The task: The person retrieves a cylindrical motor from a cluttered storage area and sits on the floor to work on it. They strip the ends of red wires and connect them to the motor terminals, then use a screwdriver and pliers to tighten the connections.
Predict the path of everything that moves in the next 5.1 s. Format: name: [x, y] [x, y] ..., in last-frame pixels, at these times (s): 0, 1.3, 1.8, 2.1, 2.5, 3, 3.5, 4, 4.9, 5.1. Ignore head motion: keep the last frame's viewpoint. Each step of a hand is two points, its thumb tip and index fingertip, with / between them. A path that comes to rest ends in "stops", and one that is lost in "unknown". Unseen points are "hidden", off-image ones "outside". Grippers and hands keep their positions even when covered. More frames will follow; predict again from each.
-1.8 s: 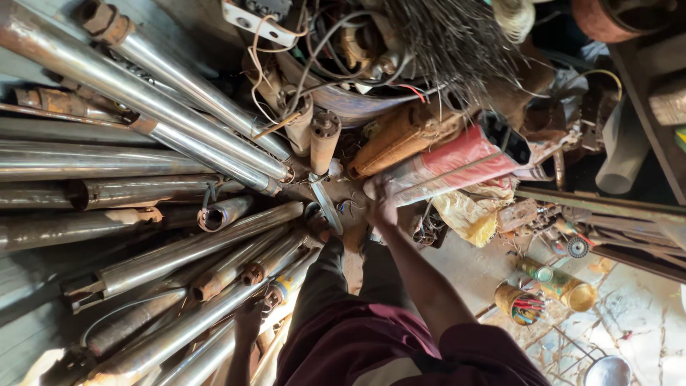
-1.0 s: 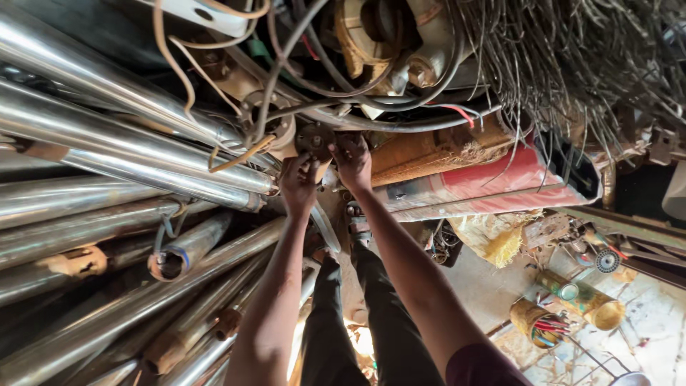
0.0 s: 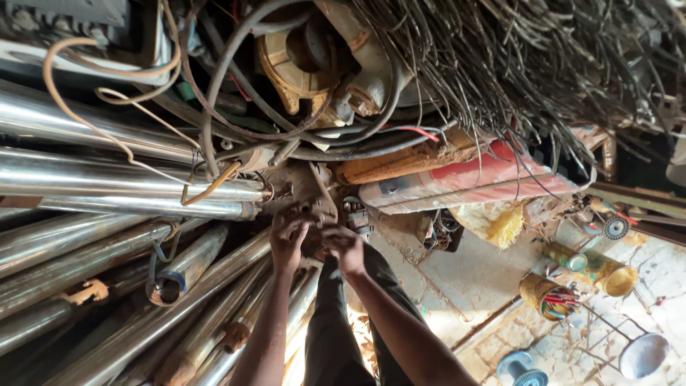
tan cylindrical motor with dark flanged end: [312, 223] [350, 228] [355, 214] [366, 192] [370, 163] [345, 167] stops
grey cylindrical motor with studs and yellow cable: [242, 158] [242, 158] [242, 158] [242, 158] [242, 158] [242, 158] [242, 169] [262, 220] [256, 222] [255, 219]
left hand: [314, 215]/[312, 214] [365, 203]/[368, 212] [347, 189]/[362, 196] [342, 162]/[362, 173] [347, 146]/[362, 163] [266, 205]/[259, 193] [259, 181]/[234, 161] [278, 224]/[241, 203] [178, 250]/[188, 235] [192, 222]/[200, 216]
right hand: [326, 215]/[324, 212] [364, 209]/[338, 212] [392, 198]/[354, 192] [392, 185]/[353, 175] [377, 155]/[348, 158] [331, 197]/[337, 177] [219, 164]/[221, 156] [264, 229]/[260, 228] [228, 248]/[224, 225] [216, 246]/[239, 228]

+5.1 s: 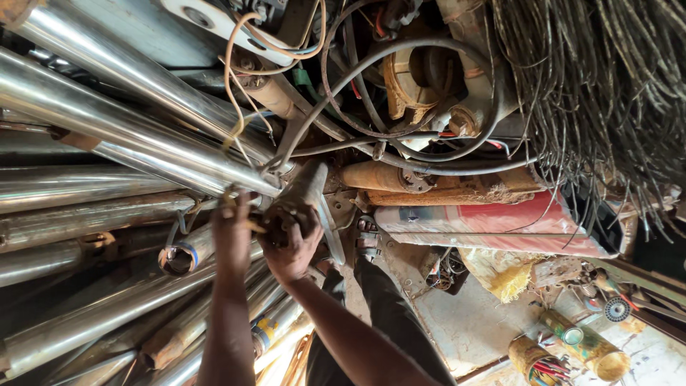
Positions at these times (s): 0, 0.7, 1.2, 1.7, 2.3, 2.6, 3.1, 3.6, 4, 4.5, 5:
grey cylindrical motor with studs and yellow cable: [295, 206] [359, 202] [370, 179] [370, 177] [377, 178] stops
rusty cylindrical motor with looped wires: [266, 88] [266, 88] [266, 88] [266, 88] [253, 78] [258, 69] [257, 106] [263, 145] [273, 169] [295, 194] [302, 221]
left hand: [240, 193]/[245, 189] [335, 207]/[336, 195] [368, 188]/[361, 179] [373, 214]/[349, 192] [262, 110]/[216, 77] [272, 77]/[229, 23] [263, 114]/[223, 60] [212, 117]/[219, 129] [263, 143]/[278, 163] [293, 192]/[297, 206] [293, 214]/[309, 217]
right hand: [258, 222]/[290, 210] [344, 231]/[347, 212] [382, 192]/[383, 185] [385, 203]/[387, 189] [336, 262]/[348, 242] [302, 245]/[314, 217] [246, 114]/[230, 124] [271, 127]/[239, 131] [277, 145]/[247, 161] [307, 191]/[281, 204] [295, 209]/[278, 220]

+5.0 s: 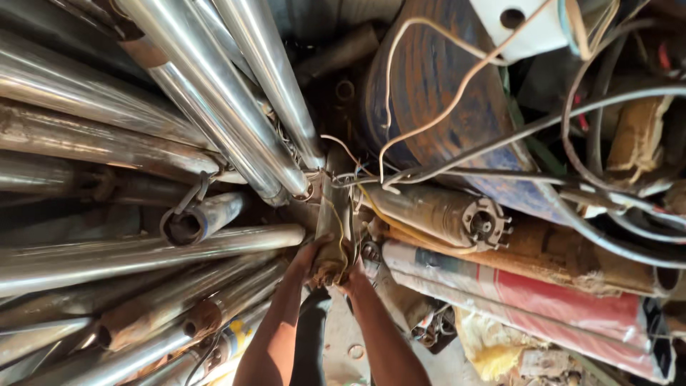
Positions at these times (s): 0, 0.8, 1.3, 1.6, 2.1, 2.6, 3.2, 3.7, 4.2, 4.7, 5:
rusty cylindrical motor with looped wires: [333, 234] [320, 251] [327, 274] [343, 294] outside outside outside outside outside outside outside
left hand: [339, 225]/[350, 233] [336, 248]/[344, 259] [351, 265]/[362, 284] [373, 297]/[392, 315] outside outside outside outside outside outside outside
right hand: [344, 220]/[317, 225] [334, 244]/[302, 249] [347, 262]/[317, 272] [383, 298]/[359, 296] outside outside outside outside outside outside outside

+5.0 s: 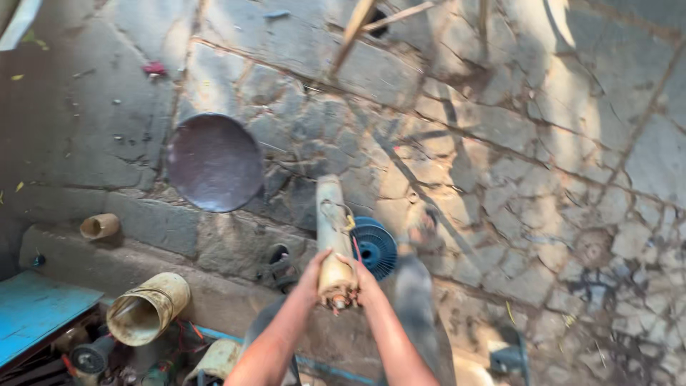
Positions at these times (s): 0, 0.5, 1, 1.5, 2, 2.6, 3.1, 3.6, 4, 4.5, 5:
rusty cylindrical motor with looped wires: [334, 244] [445, 187] [444, 148] [421, 164] [420, 174] [422, 143] [379, 177] [379, 204] [375, 200] [377, 198] [379, 209]
left hand: [343, 226]/[369, 246] [435, 189]/[433, 214] [420, 162]/[418, 192] [404, 160]/[400, 184] [396, 167]/[392, 175] [431, 125]/[433, 141] [420, 155]/[422, 181] [412, 181]/[408, 192] [391, 182]/[406, 182] [387, 173]/[398, 180] [398, 197]/[406, 202]
right hand: [322, 222]/[305, 235] [457, 153]/[420, 157] [455, 123]/[423, 139] [435, 142]/[407, 147] [455, 172]/[436, 162] [435, 159]/[433, 157] [420, 207]/[427, 191] [410, 237]/[420, 230] [396, 214]/[407, 223] [387, 214]/[398, 221] [385, 239]/[394, 227]

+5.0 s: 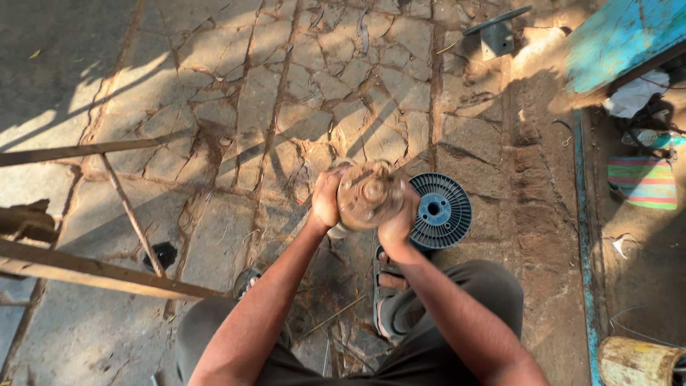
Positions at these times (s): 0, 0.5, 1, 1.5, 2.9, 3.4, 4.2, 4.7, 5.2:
left hand: [344, 181]/[347, 170] [346, 188]/[347, 172] [338, 177]/[353, 181] [307, 178]/[323, 171] [315, 194]/[306, 179] [315, 186]/[310, 181] [316, 187]/[311, 181] [332, 190]/[324, 183] [333, 191]/[325, 181]
right hand: [400, 184]/[381, 177] [406, 188]/[383, 179] [408, 192]/[386, 178] [404, 194]/[395, 180] [421, 190]/[431, 180] [424, 183]/[425, 176] [372, 199]/[379, 174] [376, 200]/[378, 172] [410, 168]/[402, 149]

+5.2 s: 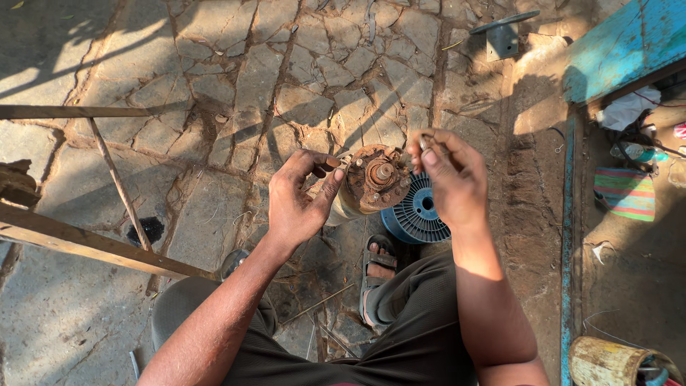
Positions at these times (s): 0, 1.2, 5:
left hand: [341, 174]/[333, 164] [384, 211]/[368, 158] unknown
right hand: [421, 157]/[415, 137] [381, 178]/[388, 158] outside

